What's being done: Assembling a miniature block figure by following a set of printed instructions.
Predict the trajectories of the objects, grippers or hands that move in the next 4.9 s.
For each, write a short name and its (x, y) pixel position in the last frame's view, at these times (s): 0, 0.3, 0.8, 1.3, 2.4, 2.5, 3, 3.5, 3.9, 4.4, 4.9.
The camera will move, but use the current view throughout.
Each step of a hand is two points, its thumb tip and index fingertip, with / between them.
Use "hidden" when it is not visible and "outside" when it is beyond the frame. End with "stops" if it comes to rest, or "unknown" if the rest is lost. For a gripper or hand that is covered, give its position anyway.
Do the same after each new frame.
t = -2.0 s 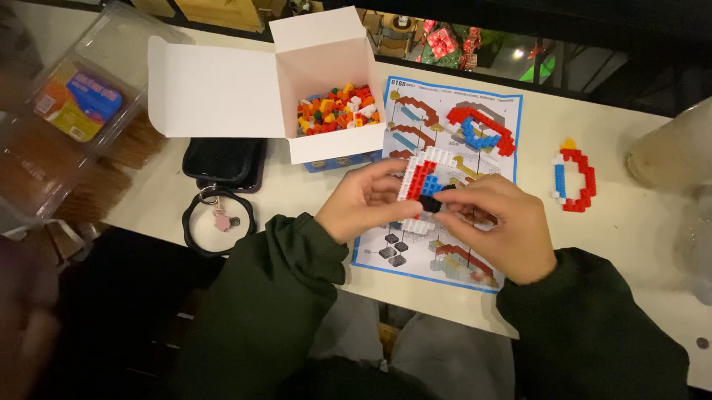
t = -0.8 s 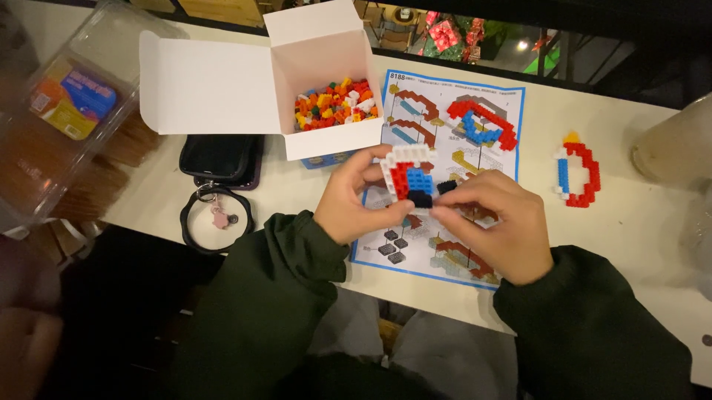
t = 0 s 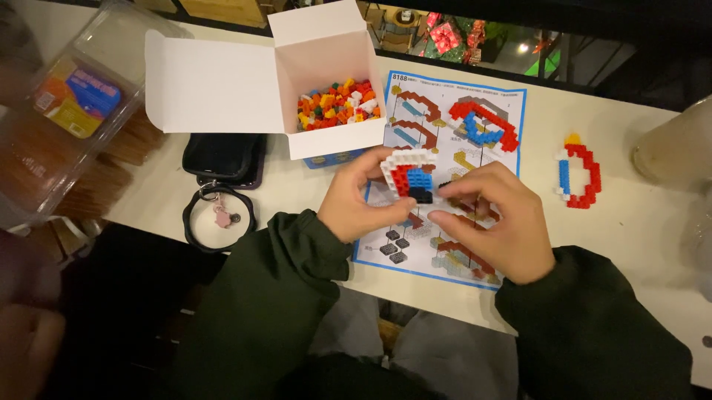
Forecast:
white, red and blue block assembly: (408, 174) (416, 175) (432, 160) (436, 160) (435, 176) (426, 172) (415, 224) (419, 226) (418, 225) (399, 217) (406, 220)
small black brick: (421, 196) (431, 191) (488, 158) (473, 166) (479, 168) (472, 168) stops
left hand: (417, 209)/(411, 157) (420, 203)/(418, 158) (430, 168)/(441, 151) (406, 177)/(436, 172) (429, 182)/(434, 132) (424, 177)/(434, 132) (417, 228)/(438, 200) (443, 323)/(426, 221) (435, 308)/(418, 215) (452, 329)/(430, 223) (403, 236)/(413, 192)
right hand: (436, 212)/(442, 191) (441, 203)/(446, 190) (488, 170)/(502, 152) (479, 180)/(482, 161) (475, 179)/(479, 159) (475, 175)/(477, 160) (479, 171)/(480, 160) (474, 170)/(480, 157) (474, 169)/(480, 155) (474, 169)/(478, 155) (486, 164)/(480, 153)

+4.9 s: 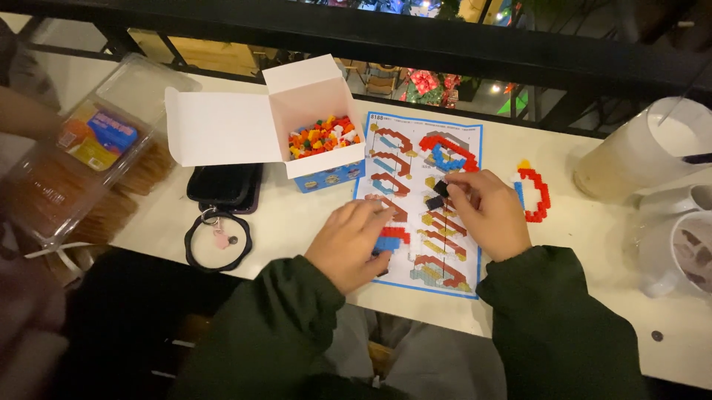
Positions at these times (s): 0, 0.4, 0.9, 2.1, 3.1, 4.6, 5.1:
white, red and blue block assembly: (389, 238) (392, 224) (428, 182) (434, 187) (435, 188) (437, 185) (435, 181)
left hand: (387, 253)/(394, 213) (395, 239)/(398, 211) (421, 191)/(423, 160) (429, 193)/(429, 158) (430, 195)/(432, 163) (426, 188)/(428, 159) (422, 184)/(426, 156)

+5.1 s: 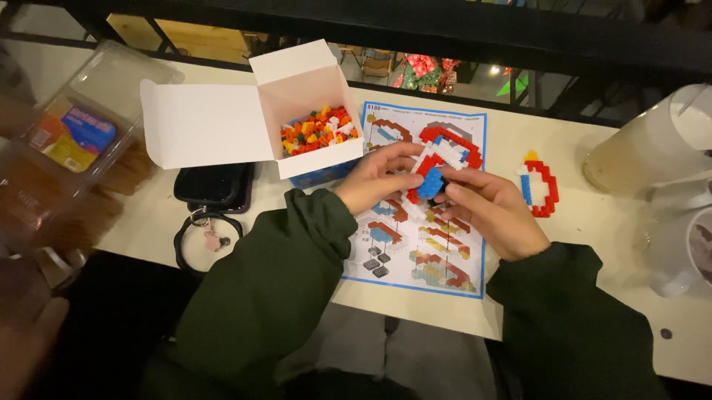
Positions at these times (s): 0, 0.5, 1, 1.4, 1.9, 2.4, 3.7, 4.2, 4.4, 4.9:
white, red and blue block assembly: (433, 174) (432, 172) (433, 171) (432, 178) (432, 175) (437, 171) (429, 161) stops
small black brick: (444, 183) (445, 184) (446, 182) (445, 179) (447, 182) (488, 164) (452, 175) (445, 176) stops
left hand: (419, 178)/(423, 148) (422, 175)/(433, 136) (423, 179)/(432, 139) (423, 179)/(417, 171) (424, 183)/(423, 164) (422, 184)/(426, 162) (421, 176)/(417, 140) (419, 173)/(419, 142) (422, 172)/(422, 145) (421, 174)/(420, 137)
right hand: (451, 191)/(439, 172) (456, 190)/(442, 173) (454, 187)/(440, 171) (452, 186)/(443, 168) (446, 195)/(437, 165) (491, 167)/(481, 156) (451, 181)/(452, 167) (450, 181)/(448, 166) stops

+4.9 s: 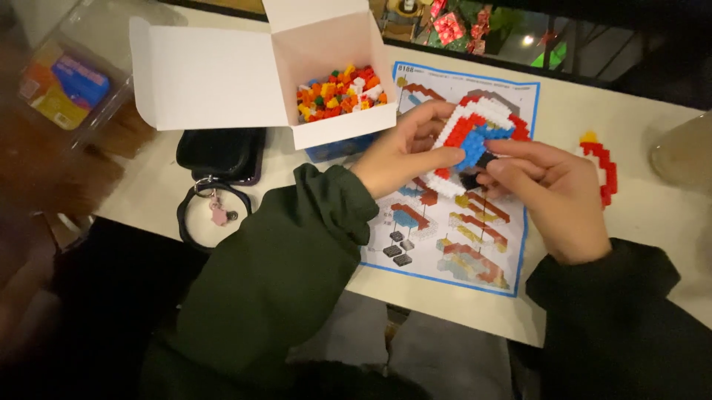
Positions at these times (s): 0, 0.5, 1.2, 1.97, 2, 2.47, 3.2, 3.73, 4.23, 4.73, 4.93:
white, red and blue block assembly: (467, 144) (468, 148) (466, 153) (461, 147) (462, 147) (472, 175) (463, 178) (467, 160) (466, 139) (478, 148) (470, 167)
left hand: (458, 155)/(459, 110) (463, 157)/(467, 125) (464, 164)/(472, 132) (454, 159)/(468, 133) (454, 158)/(468, 133) (455, 180)/(467, 159) (458, 182)/(465, 166) (456, 179)/(460, 117) (447, 150)/(453, 109) (456, 163)/(459, 119) (459, 162)/(468, 144)
right hand: (492, 165)/(488, 144) (489, 166)/(484, 143) (486, 165)/(481, 144) (479, 161)/(479, 159) (479, 161)/(480, 159) (499, 174)/(498, 152) (494, 174)/(502, 148) (606, 329)/(596, 281) outside (496, 167)/(497, 161) (501, 167)/(498, 148)

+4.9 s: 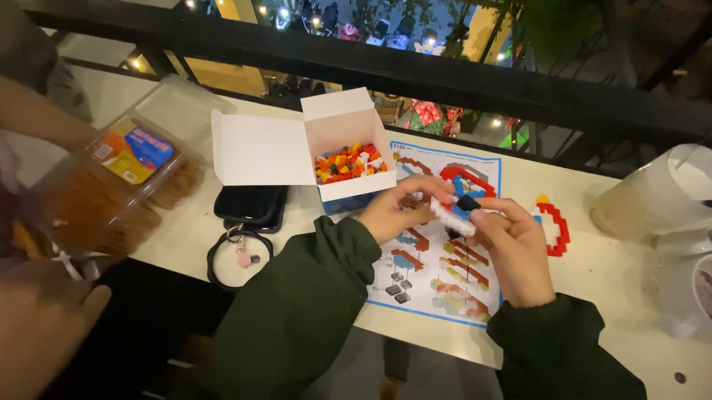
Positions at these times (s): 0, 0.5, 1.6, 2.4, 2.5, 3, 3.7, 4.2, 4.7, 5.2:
white, red and blue block assembly: (453, 214) (450, 218) (429, 223) (446, 203) (445, 205) (444, 215) (447, 219) (453, 209) (453, 203) (446, 203)
small black brick: (467, 203) (460, 205) (440, 217) (451, 214) (450, 214) (454, 214) (456, 215) hidden hidden hidden
left hand: (444, 211)/(450, 197) (428, 210)/(443, 205) (436, 219)/(429, 203) (437, 221)/(443, 182) (437, 221)/(444, 185) (440, 222)/(446, 190) (439, 220)/(447, 189) (446, 214)/(442, 201) (448, 212)/(445, 202) (441, 213)/(443, 204)
right hand: (476, 215)/(473, 201) (466, 215)/(469, 201) (443, 231)/(449, 217) (450, 227)/(458, 208) (450, 229)/(458, 208) (453, 228)/(462, 205) (455, 231)/(457, 206) (454, 222)/(438, 226) (455, 224)/(441, 227) (461, 216)/(449, 217)

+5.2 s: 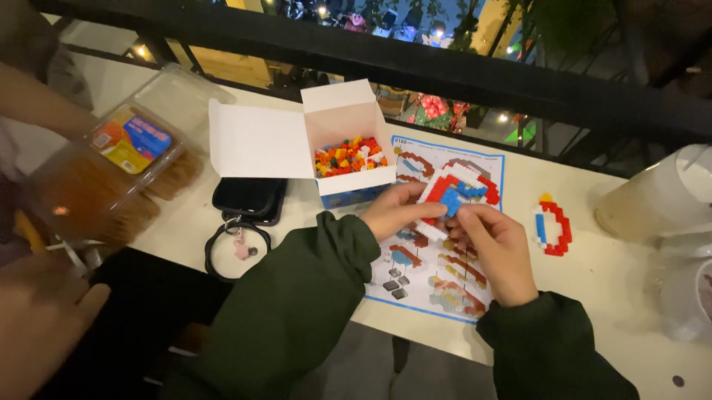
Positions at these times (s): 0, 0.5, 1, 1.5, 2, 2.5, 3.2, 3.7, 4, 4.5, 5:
left hand: (443, 209)/(445, 199) (448, 203)/(451, 189) (447, 203)/(449, 190) (446, 209)/(447, 189) (442, 209)/(436, 195) (443, 212)/(442, 210) (444, 217)/(432, 187) (446, 220)/(436, 180) (447, 217)/(438, 178) (444, 218)/(438, 177) (442, 219)/(443, 182)
right hand: (464, 212)/(452, 213) (456, 215)/(453, 214) (452, 218)/(452, 212) (442, 229)/(459, 204) (446, 230)/(462, 204) (448, 230)/(463, 206) (446, 232)/(461, 205) (448, 232)/(465, 207) (446, 228)/(465, 210) (452, 229)/(462, 209) (488, 213)/(482, 193)

